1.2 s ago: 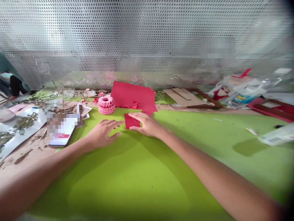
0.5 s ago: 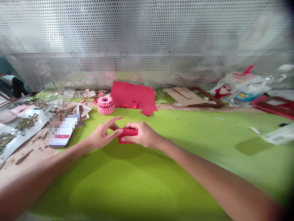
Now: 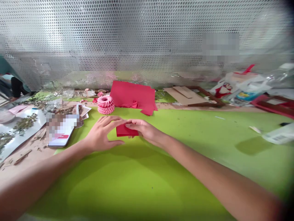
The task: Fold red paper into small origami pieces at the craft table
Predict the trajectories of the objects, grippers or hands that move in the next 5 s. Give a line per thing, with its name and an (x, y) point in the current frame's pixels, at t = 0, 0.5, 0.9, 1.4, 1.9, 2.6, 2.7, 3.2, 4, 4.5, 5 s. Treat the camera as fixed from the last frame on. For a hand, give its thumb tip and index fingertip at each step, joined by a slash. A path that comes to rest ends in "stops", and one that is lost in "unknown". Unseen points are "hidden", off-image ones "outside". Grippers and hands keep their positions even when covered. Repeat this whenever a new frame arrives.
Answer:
small red paper piece: (127, 130) (121, 128) (122, 130) (122, 131) (122, 131) (125, 124) (125, 125) (124, 121) (123, 126) (125, 129) (124, 132)
left hand: (124, 141)/(126, 121) (119, 126)/(120, 122) (119, 125)/(119, 124) (119, 125)/(119, 126) (119, 125)/(119, 126) (122, 130)/(119, 116) (123, 132)/(121, 117) (119, 126)/(117, 111) (121, 128)/(118, 117) (117, 127)/(120, 122) (120, 130)/(120, 131)
right hand: (124, 126)/(122, 126) (124, 126)/(122, 122) (125, 126)/(122, 124) (125, 126)/(122, 125) (121, 133)/(121, 133) (123, 132)/(122, 134) (123, 132)/(123, 134) (123, 129)/(125, 134) (128, 128)/(125, 130) (125, 127)/(127, 128) (124, 130)/(124, 132)

